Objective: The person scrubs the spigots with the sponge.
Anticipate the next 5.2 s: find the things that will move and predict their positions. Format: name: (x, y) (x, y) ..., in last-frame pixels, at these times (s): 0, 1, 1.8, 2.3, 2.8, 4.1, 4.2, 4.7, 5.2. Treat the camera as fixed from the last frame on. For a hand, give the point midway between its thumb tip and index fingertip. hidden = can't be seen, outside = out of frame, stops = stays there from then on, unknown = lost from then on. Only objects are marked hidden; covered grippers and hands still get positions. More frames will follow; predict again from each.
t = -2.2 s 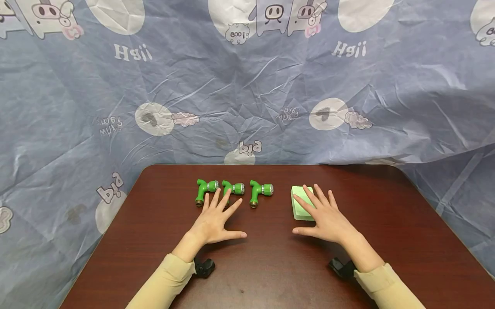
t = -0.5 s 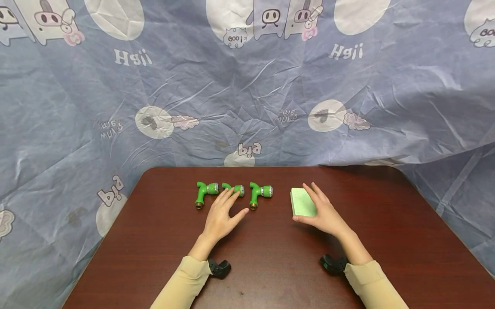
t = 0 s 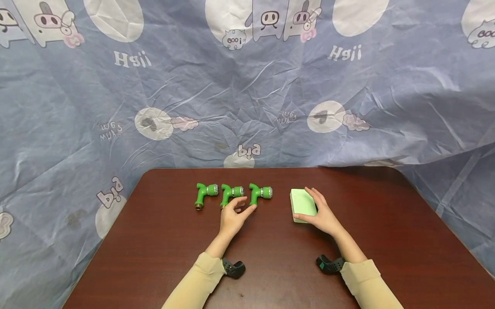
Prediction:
light green sponge: (303, 205) (303, 204) (300, 203) (301, 203) (300, 204) (300, 202) (300, 201) (301, 189) (292, 186)

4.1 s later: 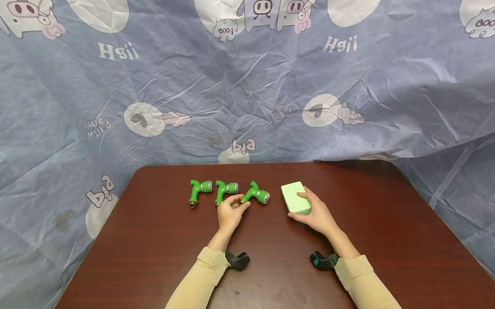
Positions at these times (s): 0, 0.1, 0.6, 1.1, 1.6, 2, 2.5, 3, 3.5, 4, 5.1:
light green sponge: (295, 198) (296, 198) (297, 186) (288, 183) (287, 187) (284, 191) (281, 193) (280, 193) (277, 196) (279, 197) (286, 194)
left hand: (252, 199) (252, 198) (248, 194) (244, 194) (246, 194) (244, 194) (244, 193) (245, 193) (246, 193) (244, 191) (240, 189)
right hand: (299, 204) (299, 203) (300, 193) (293, 193) (293, 199) (290, 204) (287, 207) (285, 208) (284, 209) (287, 208) (295, 206)

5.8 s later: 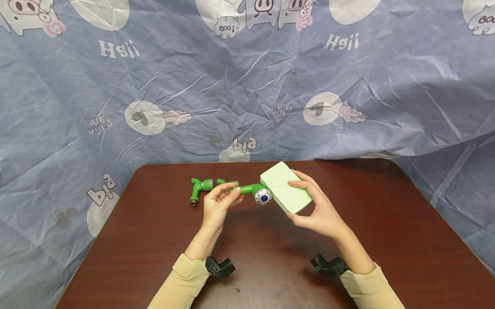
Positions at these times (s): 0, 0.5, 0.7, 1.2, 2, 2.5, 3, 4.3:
green spigot: (256, 190) (252, 186) stops

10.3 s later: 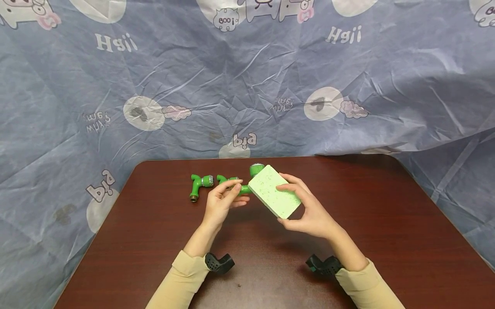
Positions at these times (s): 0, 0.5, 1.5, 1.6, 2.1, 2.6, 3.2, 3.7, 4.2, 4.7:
green spigot: (247, 189) (248, 190) (253, 187) (255, 185) (252, 179) (249, 177) (249, 176) (248, 175) (252, 178) (251, 182)
light green sponge: (275, 193) (275, 192) (281, 187) (283, 186) (290, 184) (288, 184) (289, 183) (292, 181) (289, 183) (286, 188)
left hand: (246, 184) (251, 190) (250, 187) (248, 185) (241, 181) (238, 179) (237, 179) (236, 178) (240, 181) (240, 182)
right hand: (283, 205) (284, 204) (291, 200) (294, 198) (300, 194) (298, 194) (300, 193) (305, 189) (303, 190) (301, 197)

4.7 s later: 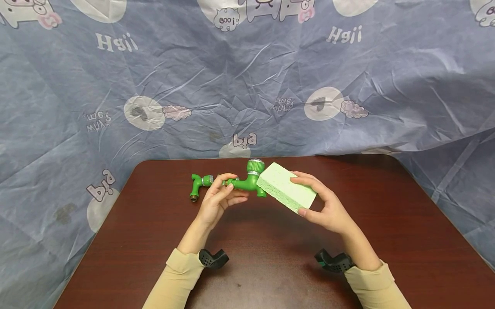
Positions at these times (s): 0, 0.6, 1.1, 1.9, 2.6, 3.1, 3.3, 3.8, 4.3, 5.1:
light green sponge: (286, 188) (279, 196) (279, 196) (283, 190) (288, 187) (292, 184) (291, 184) (290, 184) (284, 188) (284, 186)
right hand: (301, 197) (295, 206) (295, 205) (297, 200) (301, 197) (304, 195) (303, 195) (303, 196) (296, 199) (295, 197)

